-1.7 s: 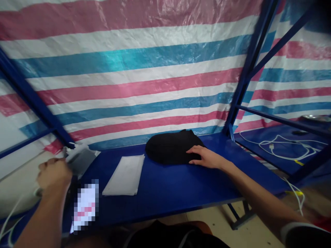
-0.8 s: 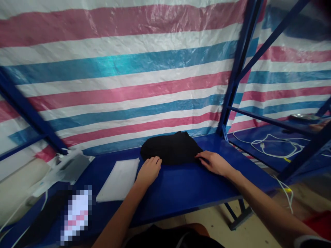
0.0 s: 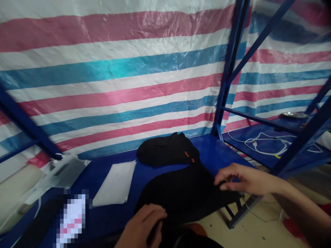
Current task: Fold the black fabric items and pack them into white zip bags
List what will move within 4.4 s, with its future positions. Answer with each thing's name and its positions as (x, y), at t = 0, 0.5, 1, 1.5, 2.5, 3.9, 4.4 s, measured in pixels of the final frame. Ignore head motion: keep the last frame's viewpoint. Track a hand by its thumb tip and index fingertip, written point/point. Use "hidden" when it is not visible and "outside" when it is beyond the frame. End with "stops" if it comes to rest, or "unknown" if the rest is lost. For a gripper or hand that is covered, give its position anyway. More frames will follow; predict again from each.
black fabric item: (184, 193) (181, 181) (178, 185) (166, 189) (167, 189) (166, 197) (167, 195)
left hand: (158, 224)/(170, 214) (155, 169)/(157, 166) (150, 194)/(152, 180) (151, 203)/(148, 184) (167, 214)/(159, 185) (160, 187)/(165, 176) (153, 204)/(167, 190)
right hand: (221, 187)/(216, 187) (197, 163)/(193, 162) (183, 220)/(168, 189) (178, 169)/(172, 166) (175, 169)/(161, 168) (183, 209)/(166, 198) (174, 194)/(169, 186)

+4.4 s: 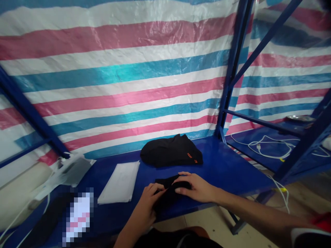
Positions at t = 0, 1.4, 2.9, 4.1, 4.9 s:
black fabric item: (170, 194) (175, 192) (160, 161) (165, 152) (165, 152)
white zip bag: (119, 183) (119, 183) (119, 177) (153, 164) (156, 164)
left hand: (156, 203)/(170, 189) (166, 181)/(165, 179) (127, 177)/(127, 177) (153, 160)/(144, 155) (158, 163)/(153, 159)
right hand: (177, 193)/(172, 186) (182, 189)/(177, 178) (165, 167)/(163, 163) (163, 162)/(163, 156) (166, 159)/(170, 152)

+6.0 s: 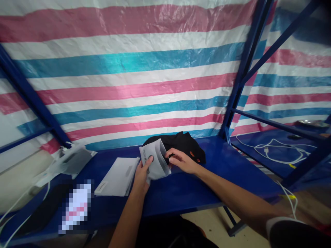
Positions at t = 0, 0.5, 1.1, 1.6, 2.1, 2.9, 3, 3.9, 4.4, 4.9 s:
black fabric item: (164, 156) (163, 160) (162, 165) hidden hidden hidden hidden hidden hidden hidden
black fabric item: (180, 143) (180, 143) (180, 143) (180, 143) (180, 143) (180, 143) (180, 143) (179, 146) (194, 153) (195, 188)
white zip bag: (155, 161) (155, 161) (163, 166) (165, 168) (162, 169) hidden hidden (84, 161) stops
left hand: (154, 157)/(152, 155) (156, 159)/(154, 155) (165, 164)/(161, 152) (169, 158)/(171, 162) (147, 171)/(148, 175) unknown
right hand: (167, 167)/(168, 159) (172, 170)/(170, 172) (172, 157)/(171, 151) (171, 158)/(174, 154) (175, 150)/(179, 147) (178, 155)/(175, 151) (179, 155)/(177, 151) (194, 151)/(189, 151) (213, 175)/(204, 171) (224, 190)/(219, 187)

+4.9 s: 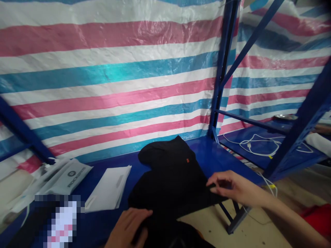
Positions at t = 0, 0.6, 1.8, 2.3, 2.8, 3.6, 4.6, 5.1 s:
black fabric item: (168, 193) (163, 177) (153, 203) (150, 199) (158, 195) (161, 192) (164, 179) (160, 188)
right hand: (211, 190)/(207, 187) (181, 179)/(176, 169) (169, 172)/(160, 179) (174, 183)/(164, 168) (177, 223)/(165, 206) (172, 188)/(166, 187) (168, 165)/(169, 169) (160, 181)/(160, 177)

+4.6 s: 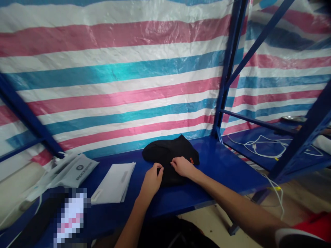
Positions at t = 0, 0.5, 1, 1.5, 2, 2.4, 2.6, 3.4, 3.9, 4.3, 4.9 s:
black fabric item: (170, 174) (171, 181) (165, 168) (164, 160) (163, 152) (169, 148) (168, 147) (162, 154) (160, 156) (159, 155) (156, 160)
white zip bag: (113, 183) (113, 183) (113, 183) (113, 180) (139, 153) (149, 151) (150, 154) (149, 164) stops
left hand: (162, 169)/(163, 169) (164, 171)/(161, 165) (124, 179)/(117, 179) (120, 184)/(121, 186) (144, 163)/(143, 155) (164, 163)/(160, 150) (152, 154)/(138, 148) (154, 159)/(150, 153) (152, 159)/(149, 153) (155, 160)/(153, 155) (153, 161)/(150, 155)
right hand: (171, 163)/(172, 167) (164, 177)/(163, 174) (163, 167)/(170, 167) unknown

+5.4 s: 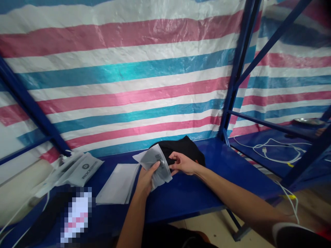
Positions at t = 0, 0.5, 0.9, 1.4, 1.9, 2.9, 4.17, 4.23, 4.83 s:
black fabric item: (179, 146) (179, 146) (179, 146) (179, 146) (179, 146) (179, 146) (179, 150) (179, 150) (185, 158)
white zip bag: (154, 166) (156, 168) (159, 170) (157, 167) (157, 170) (161, 167) (97, 168) stops
left hand: (160, 162)/(157, 156) (159, 161)/(155, 157) (158, 162)/(158, 160) (155, 160)/(153, 156) (142, 163)/(137, 155) (147, 168)/(148, 167) (165, 161)/(165, 159) (165, 161)/(165, 159) (159, 175)/(160, 171)
right hand: (170, 169)/(171, 160) (168, 166)/(166, 161) (168, 167)/(171, 168) (169, 166)/(170, 162) (172, 160)/(171, 155) (174, 152)/(175, 153) (198, 160)/(194, 160) (198, 158)/(194, 158) (213, 171)/(206, 169)

